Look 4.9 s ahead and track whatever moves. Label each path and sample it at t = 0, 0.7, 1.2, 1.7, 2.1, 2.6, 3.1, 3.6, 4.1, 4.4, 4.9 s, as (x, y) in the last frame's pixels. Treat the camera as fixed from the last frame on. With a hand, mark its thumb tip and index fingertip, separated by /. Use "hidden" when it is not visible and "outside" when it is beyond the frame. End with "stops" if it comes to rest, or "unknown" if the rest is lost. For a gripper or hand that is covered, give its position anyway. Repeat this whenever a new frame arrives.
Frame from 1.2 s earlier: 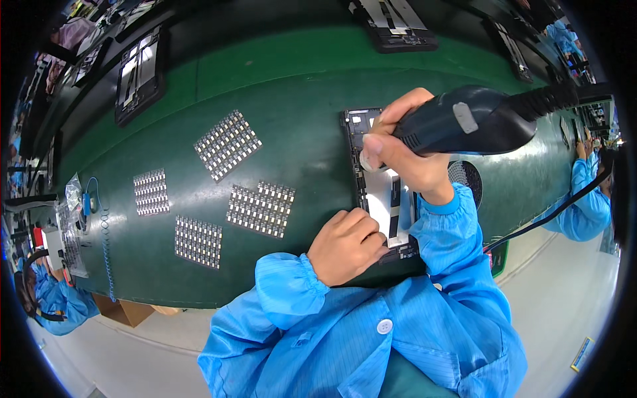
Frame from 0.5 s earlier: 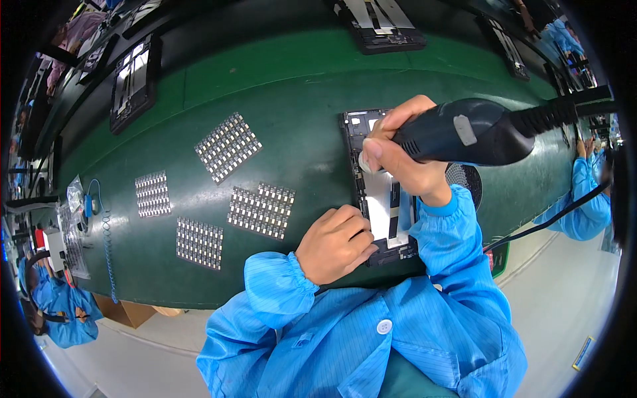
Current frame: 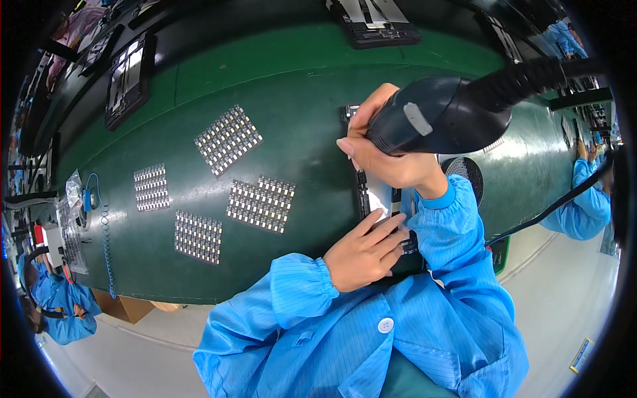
black electric screwdriver: (438, 117) (517, 227) (502, 273) (469, 228) (458, 176) (430, 157) (547, 152) (537, 144) (536, 160) stops
black tablet chassis with silver panels: (383, 191) (383, 191) (370, 170) (203, 38) (195, 37) stops
black tablet chassis with silver panels: (129, 78) (129, 78) (129, 78) (129, 78) (113, 88) (118, 66) (432, 164) (468, 195) (406, 181) (393, 182) (393, 182)
sheet of small metal parts: (261, 205) (261, 205) (261, 205) (261, 205) (261, 205) (261, 205) (261, 205) (261, 205) (261, 205) (261, 205) (303, 197)
left hand: (386, 274)/(399, 249) (359, 274)/(352, 245) (352, 245)/(338, 229) (181, 68)/(186, 71) (98, 122)/(103, 123) (86, 102)/(92, 105) (298, 222)/(312, 209) (378, 304)/(376, 282) (378, 263)/(390, 242) (371, 260)/(378, 238) (319, 225)/(311, 200)
right hand: (343, 143)/(359, 122) (486, 263)/(481, 233) (465, 309)/(454, 302) (407, 269)/(395, 240) (399, 190)/(413, 155) (376, 172)/(393, 140) (512, 145)/(523, 123) (497, 153)/(508, 136) (496, 155)/(506, 144) (493, 148)/(504, 138) (489, 149)/(507, 137)

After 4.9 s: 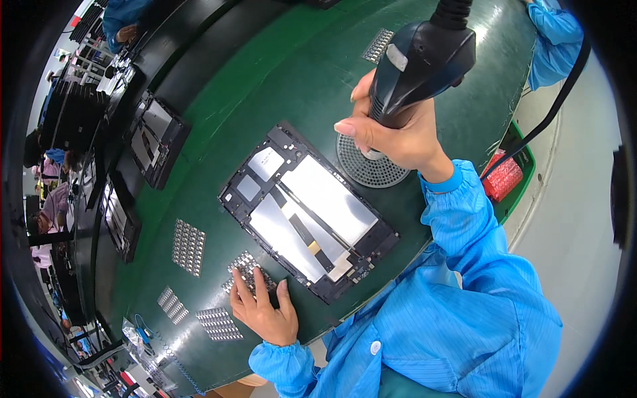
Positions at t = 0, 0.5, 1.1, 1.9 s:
black electric screwdriver: (416, 75) (430, 102) (421, 111) (226, 205)
sheet of small metal parts: (246, 276) (248, 283) (248, 290) (215, 325)
left hand: (275, 286)/(254, 274) (243, 283)/(227, 266) (252, 271)/(245, 269) (265, 229)/(260, 227)
right hand: (342, 129)/(353, 93) (383, 119)/(386, 74) (358, 141)/(369, 83) (213, 258)/(190, 228)

